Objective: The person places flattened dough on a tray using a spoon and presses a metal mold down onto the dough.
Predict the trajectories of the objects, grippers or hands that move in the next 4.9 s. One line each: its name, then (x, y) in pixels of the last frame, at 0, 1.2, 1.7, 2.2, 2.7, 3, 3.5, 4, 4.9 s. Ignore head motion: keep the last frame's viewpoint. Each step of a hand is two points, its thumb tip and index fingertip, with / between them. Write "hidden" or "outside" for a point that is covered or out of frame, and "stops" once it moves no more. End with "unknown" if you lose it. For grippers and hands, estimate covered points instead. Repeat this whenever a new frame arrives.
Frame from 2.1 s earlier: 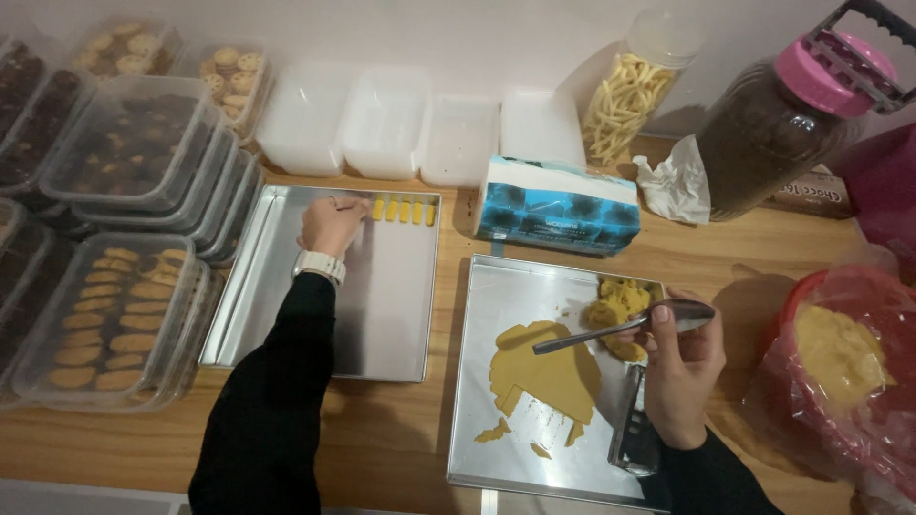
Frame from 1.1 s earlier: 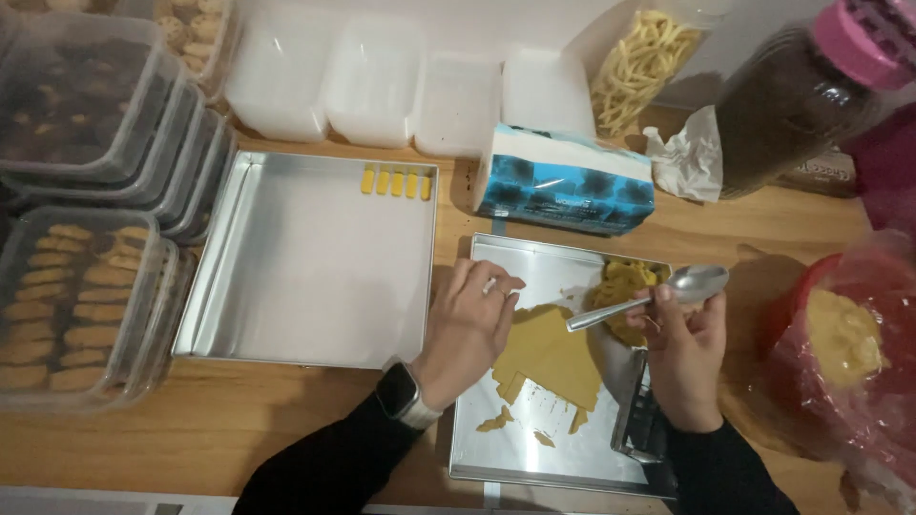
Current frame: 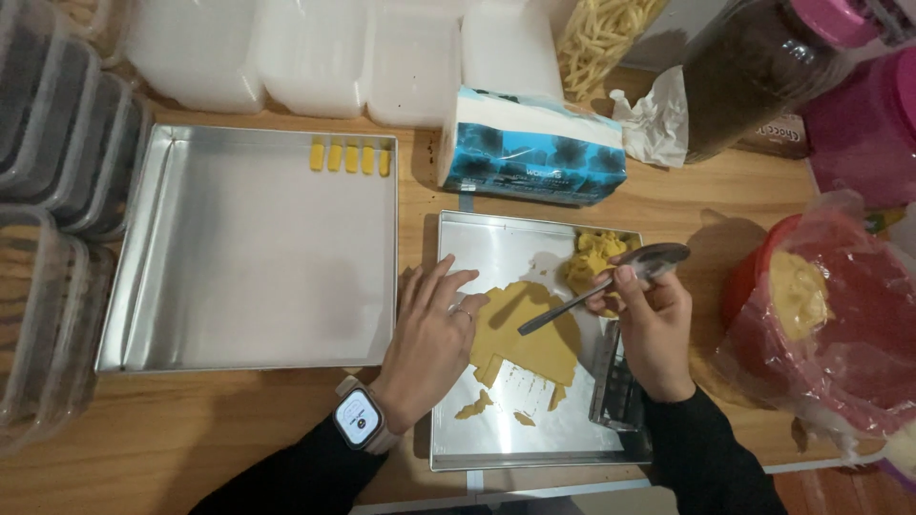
metal spoon: (608, 285) (577, 306) (561, 318) (557, 320) (557, 320) (556, 320) (555, 325) (553, 335) (552, 321)
right hand: (622, 266)/(611, 258) (584, 287)/(580, 277) (562, 303)/(561, 290) (560, 307)/(556, 290) (563, 309)/(557, 291) (559, 310)/(554, 291) (559, 313)/(555, 294) (553, 323)/(549, 304) (554, 309)/(550, 300)

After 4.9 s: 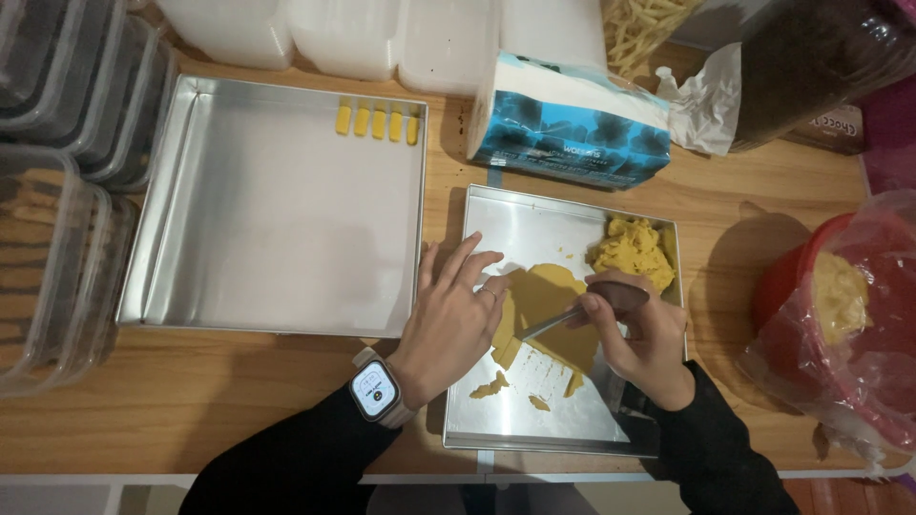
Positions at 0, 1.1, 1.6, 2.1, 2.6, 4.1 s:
right hand: (588, 296)/(586, 285) (599, 276)/(596, 267) (597, 277)/(596, 268) (595, 280)/(594, 271) (592, 279)/(590, 269) (588, 273)/(590, 262)

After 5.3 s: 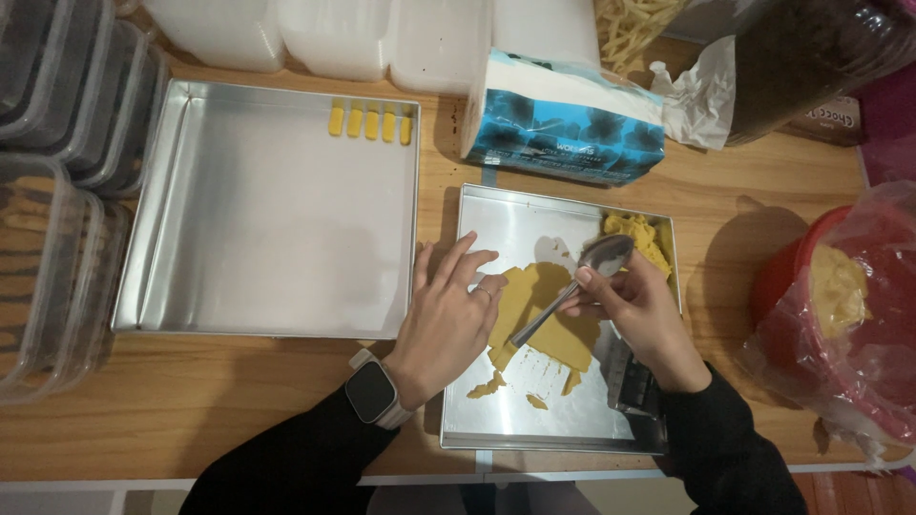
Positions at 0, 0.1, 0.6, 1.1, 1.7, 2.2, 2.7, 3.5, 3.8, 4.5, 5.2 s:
metal spoon: (574, 289) (574, 289) (574, 291) (573, 292) (571, 295) (572, 295) (568, 300) (628, 256) (618, 256) (600, 265) (608, 268)
small yellow dough strip: (502, 358) (503, 357) (502, 359) (503, 359) (502, 359) (503, 358) (499, 362) (535, 299) (525, 299) (515, 310) (523, 318)
left hand: (493, 297)/(501, 287) (493, 297)/(501, 287) (493, 297)/(502, 287) (492, 296)/(500, 286) (493, 296)/(501, 286) (492, 296)/(500, 287) (493, 296)/(500, 286) (530, 333)/(529, 284) (524, 313)/(526, 286) (530, 317)/(534, 279) (545, 340)/(549, 291)
right hand: (578, 271)/(580, 262) (578, 270)/(580, 263) (576, 272)/(580, 263) (576, 273)/(579, 264) (573, 278)/(572, 270) (572, 279)/(571, 273) (566, 285)/(565, 278) (639, 241)/(633, 240) (628, 245)/(623, 242) (603, 255)/(604, 248) (609, 253)/(609, 247)

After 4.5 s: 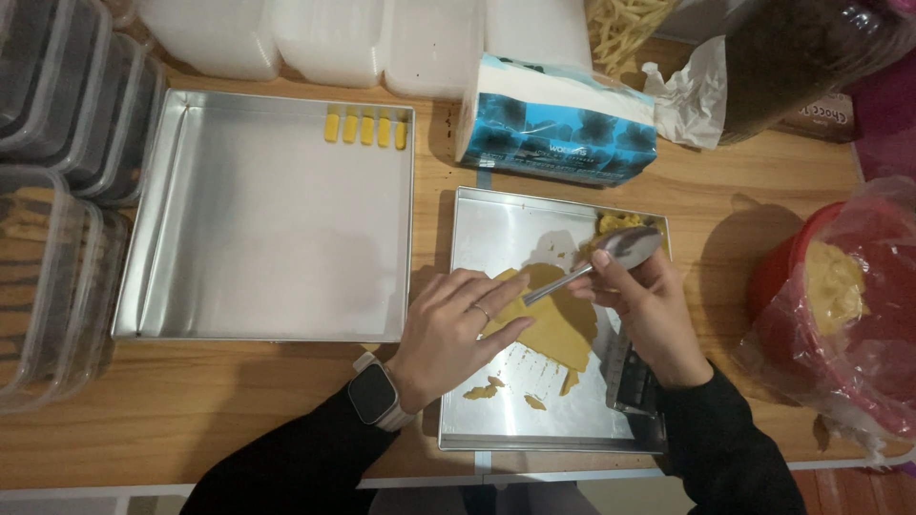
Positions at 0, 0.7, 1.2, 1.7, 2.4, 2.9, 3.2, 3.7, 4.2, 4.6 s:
metal spoon: (595, 265) (603, 267) (602, 273) (595, 280) (617, 261) (613, 261) (597, 271) (592, 277) (594, 274) (598, 272)
small yellow dough strip: (511, 310) (519, 318) (538, 351) (538, 362) (540, 296) (529, 312) (508, 314) stops
left hand: (526, 318)/(529, 280) (541, 339)/(544, 291) (538, 374)/(551, 332) (543, 391)/(553, 348) (536, 343)/(540, 288) (530, 332)/(543, 294) (533, 334)/(537, 287) (524, 320)/(531, 290) (529, 322)/(536, 287) (523, 324)/(529, 291)
right hand: (599, 255)/(599, 248) (604, 253)/(604, 246) (599, 257)/(596, 249) (592, 264)/(591, 260) (619, 246)/(617, 241) (616, 248)/(613, 241) (601, 260)/(601, 253) (599, 266)/(594, 253) (602, 264)/(599, 249) (603, 261)/(604, 250)

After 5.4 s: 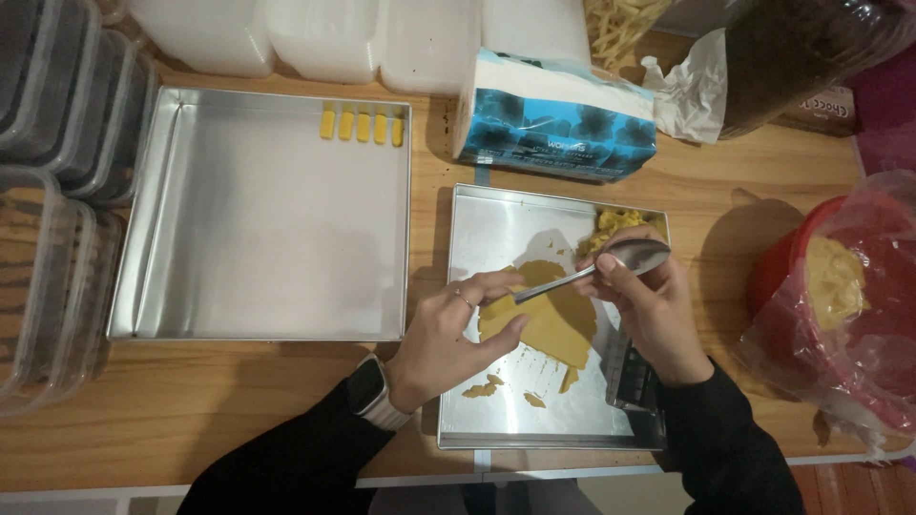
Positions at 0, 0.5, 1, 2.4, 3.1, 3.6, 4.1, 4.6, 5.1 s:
metal spoon: (595, 269) (606, 262) (604, 266) (600, 267) (596, 269) (609, 263) (623, 260) (619, 274) (619, 281)
small yellow dough strip: (499, 306) (511, 304) (508, 307) (506, 309) (496, 305) (499, 303) (500, 298) (506, 284) (522, 296)
left hand: (527, 324)/(524, 282) (528, 319)/(531, 280) (527, 321)/(528, 279) (532, 330)/(529, 276) (516, 312)/(522, 283) (516, 312)/(524, 285) (515, 311)/(514, 272) (500, 279)/(507, 247) (504, 293)/(513, 253)
right hand: (604, 258)/(605, 246) (615, 252)/(614, 239) (609, 254)/(611, 242) (604, 256)/(608, 240) (607, 254)/(607, 243) (625, 246)/(628, 240) (645, 238)/(652, 232) (643, 245)/(648, 232) (650, 256)/(663, 255)

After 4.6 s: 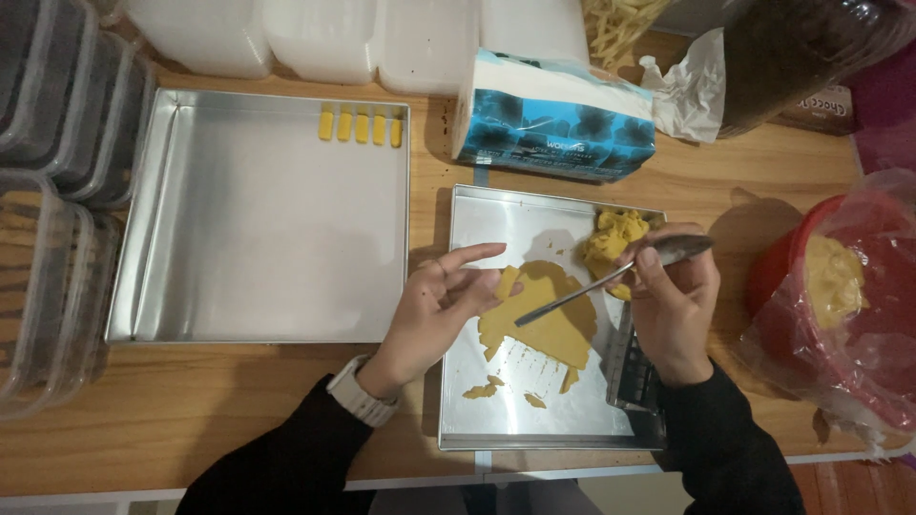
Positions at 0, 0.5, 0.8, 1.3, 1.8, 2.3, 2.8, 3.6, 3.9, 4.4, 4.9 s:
metal spoon: (620, 273) (620, 280) (623, 281) (619, 295) (656, 267) (646, 286) (635, 305) (623, 311) (627, 295) (623, 292) (639, 297)
small yellow dough strip: (507, 283) (522, 295) (521, 294) (500, 286) (503, 283) (503, 289) (505, 286) (502, 288) (503, 295) (506, 302) (502, 290)
left hand: (501, 278)/(508, 246) (505, 292)/(514, 252) (504, 289)/(515, 253) (501, 283)/(513, 265) (501, 290)/(513, 267) (502, 289)/(511, 259) (497, 282)/(507, 248) (498, 290)/(507, 253) (504, 289)/(518, 260) (504, 299)/(515, 255) (502, 287)/(518, 269)
right hand: (643, 244)/(649, 231) (650, 255)/(663, 254) (654, 258)/(668, 258) (638, 277)/(656, 280) (694, 255)/(709, 248) (680, 270)/(711, 262) (661, 296)/(702, 298) (644, 309)/(663, 316) (656, 290)/(696, 285) (655, 288)/(686, 283) (673, 295)/(713, 302)

